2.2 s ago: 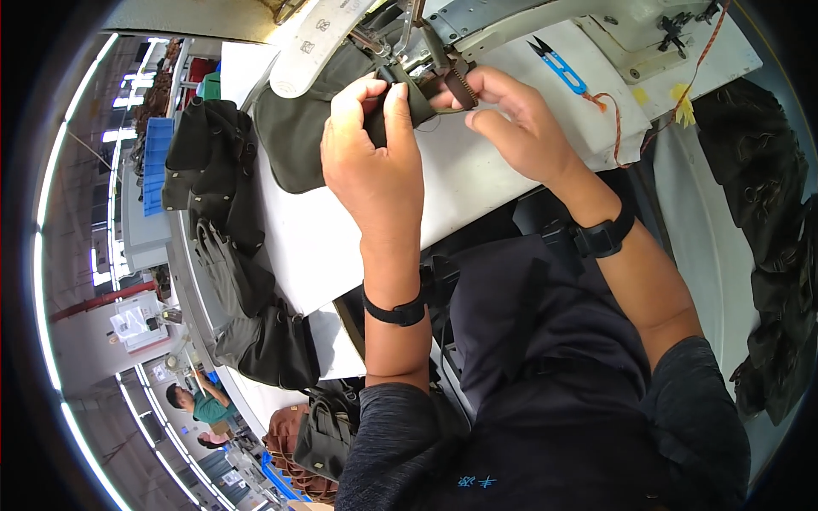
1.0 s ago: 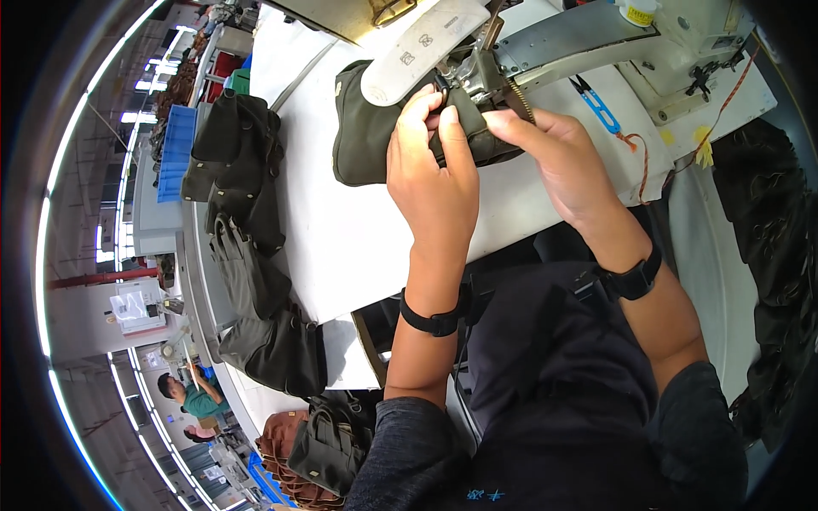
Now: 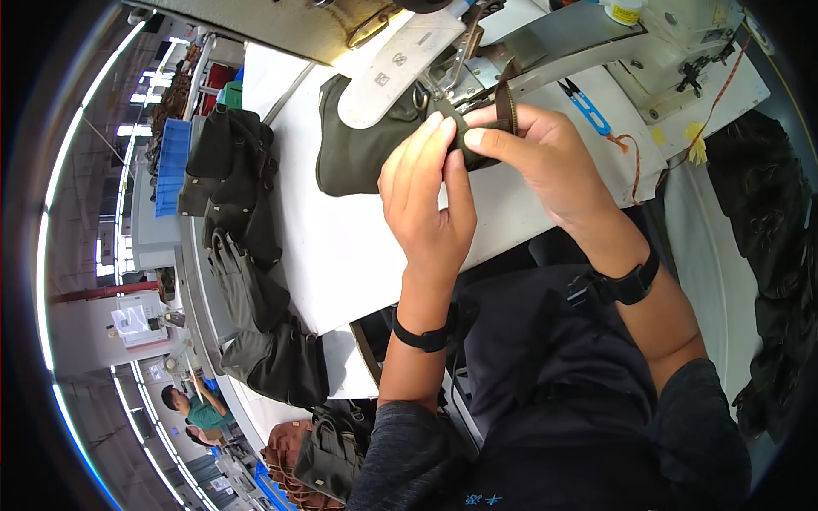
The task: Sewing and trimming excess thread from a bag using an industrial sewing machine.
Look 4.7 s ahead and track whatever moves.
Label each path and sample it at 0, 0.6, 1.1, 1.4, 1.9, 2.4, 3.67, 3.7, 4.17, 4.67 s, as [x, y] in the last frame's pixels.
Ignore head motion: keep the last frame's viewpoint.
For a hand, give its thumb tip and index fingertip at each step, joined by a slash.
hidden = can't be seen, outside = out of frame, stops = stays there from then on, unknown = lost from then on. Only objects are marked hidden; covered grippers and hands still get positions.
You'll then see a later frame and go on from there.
dark olive zippered bag: [381, 141] [364, 128] [373, 126] [374, 131] [366, 130] [362, 107] [366, 127] [365, 128] [366, 125] [363, 119]
left hand: [452, 154]/[448, 126] [448, 144]/[434, 112] [466, 176]/[454, 120] [443, 168]/[449, 113] [445, 159]/[448, 116] [427, 152]/[445, 113] [442, 182]/[450, 123] stops
right hand: [477, 133]/[462, 130] [486, 111]/[476, 111] [476, 134]/[503, 160] [473, 115]/[505, 152] [481, 106]/[491, 132] [486, 53]/[458, 58] [482, 94]/[465, 89] stops

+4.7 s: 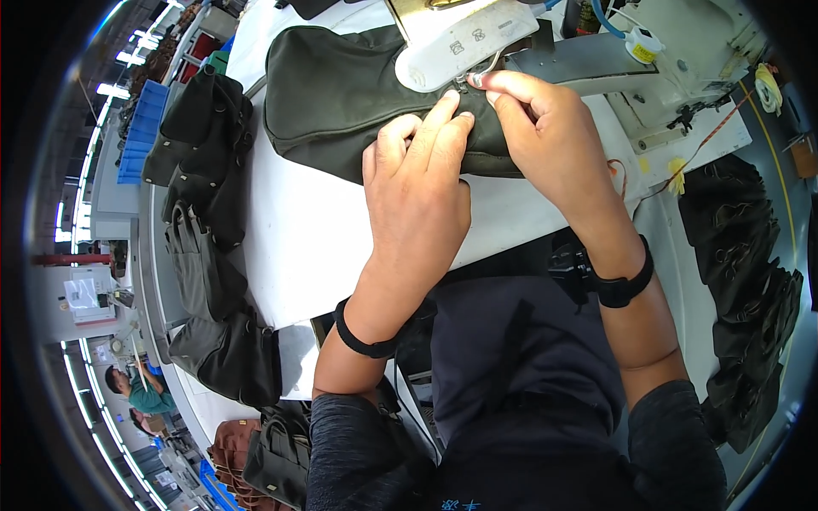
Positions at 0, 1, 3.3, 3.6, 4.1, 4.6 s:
dark olive zippered bag: [373, 97] [372, 81] [397, 86] [395, 86] [385, 86] [385, 65]
left hand: [436, 179]/[465, 121] [491, 167]/[437, 81] [433, 129]/[459, 105] [431, 129]/[457, 106] [431, 135]/[456, 108] [422, 138]/[445, 110]
right hand: [499, 94]/[483, 84] [505, 178]/[494, 149] unknown

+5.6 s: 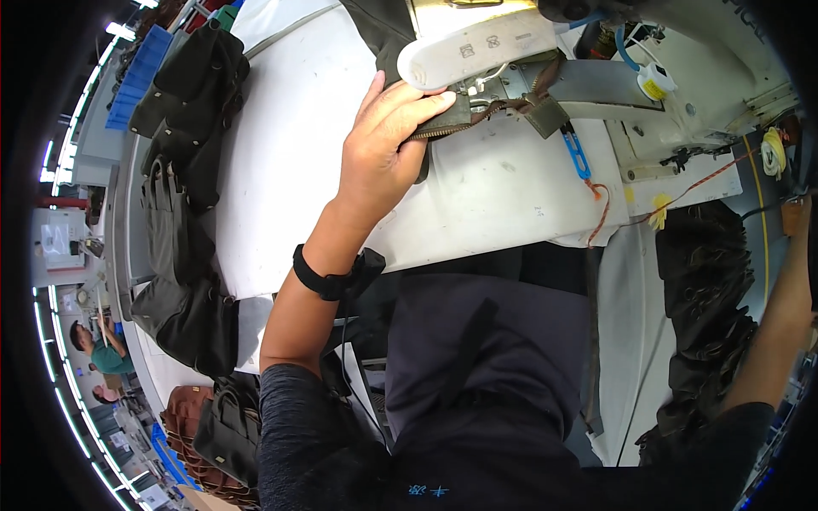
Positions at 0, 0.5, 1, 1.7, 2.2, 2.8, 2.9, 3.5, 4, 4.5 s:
dark olive zippered bag: [387, 45] [422, 43] [402, 34] [409, 28] [404, 28] [400, 19] [398, 18] [395, 15] [395, 17] [400, 21]
left hand: [414, 126]/[450, 102] [436, 113]/[472, 90] [434, 123]/[468, 94] [443, 118]/[468, 90] [438, 117]/[467, 87] [420, 113]/[470, 89] [430, 115]/[474, 93] [432, 113]/[473, 95] stops

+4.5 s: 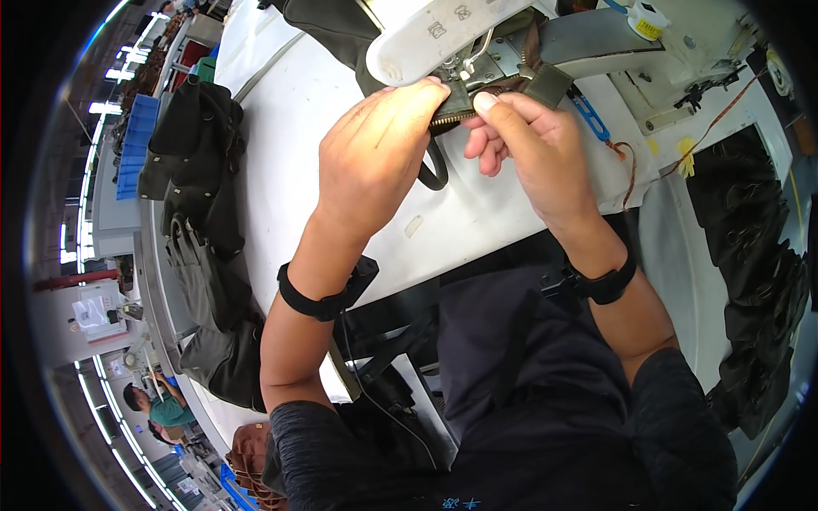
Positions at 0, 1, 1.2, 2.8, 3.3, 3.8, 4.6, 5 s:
dark olive zippered bag: [348, 38] [344, 44] [347, 43] [385, 40] [379, 49] [388, 44] [371, 58] [418, 71]
left hand: [417, 120]/[444, 90] [423, 116]/[441, 95] [429, 120]/[447, 98] [445, 107]/[449, 84] [418, 119]/[395, 67] [403, 101]/[410, 35] [391, 114]/[417, 54] [427, 86]/[438, 37]
right hand: [484, 101]/[466, 127] [463, 98]/[466, 135] [466, 106]/[467, 141] unknown

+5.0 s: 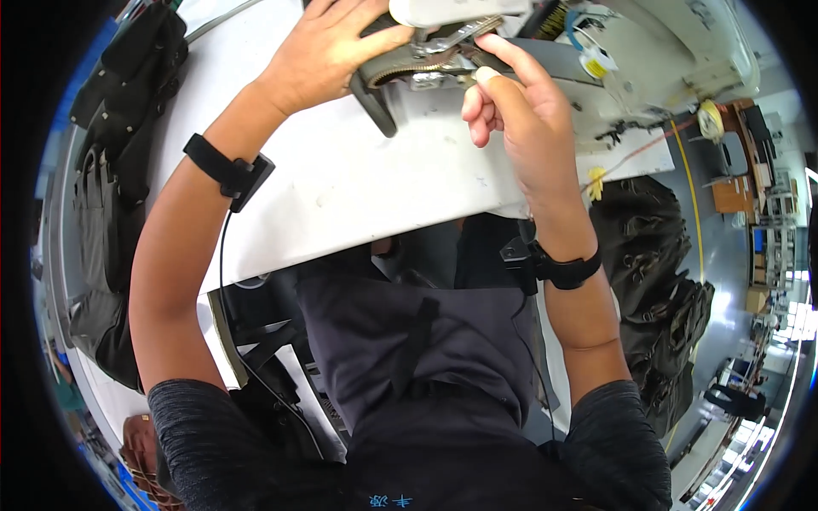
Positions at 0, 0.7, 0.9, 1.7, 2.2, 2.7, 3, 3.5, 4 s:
dark olive zippered bag: [390, 45] [373, 11] [335, 30] [227, 129] [223, 139] [229, 149] [237, 168] [229, 225] [379, 463]
blue thread snips: hidden [512, 125] [513, 117] [382, 126] [390, 142] [459, 145] [481, 152] [394, 250] [439, 479]
left hand: [389, 62]/[419, 23] [369, 0]/outside [323, 11]/[329, 0] [283, 197]/[304, 157] [278, 210]/[288, 180] [290, 219]/[296, 202] [300, 237]/[306, 220] [335, 283]/[315, 243] [394, 481]/[378, 432]
right hand: [484, 81]/[471, 49] [501, 118]/[498, 103] [512, 119]/[509, 99] [370, 123]/[376, 123] [384, 136]/[384, 139] [439, 144]/[447, 130] [439, 156]/[436, 163] [347, 243]/[355, 226] [410, 448]/[393, 433]

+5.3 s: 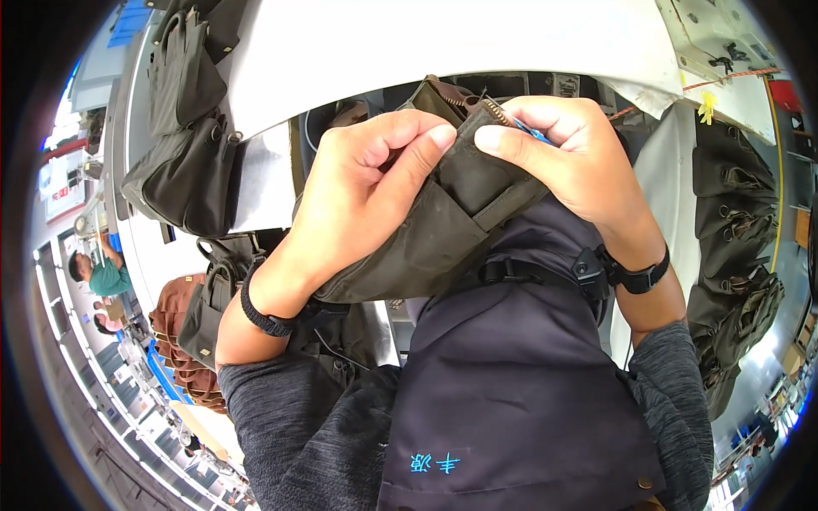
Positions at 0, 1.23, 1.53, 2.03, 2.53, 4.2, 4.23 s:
dark olive zippered bag: [428, 217] [363, 11] [351, 34] [348, 71] [353, 66] outside outside
blue thread snips: [530, 132] [636, 17] [632, 14] outside outside hidden hidden
left hand: [450, 144]/[451, 142] [197, 83]/[243, 68] [211, 122]/[219, 81] [223, 178]/[227, 97] [229, 178]/[234, 99] [256, 62]/[251, 43] [258, 61]/[254, 43]
right hand: [485, 137]/[495, 148] [629, 19]/[634, 3] [634, 11]/outside [542, 107]/[539, 26] [534, 80]/[529, 17] outside outside

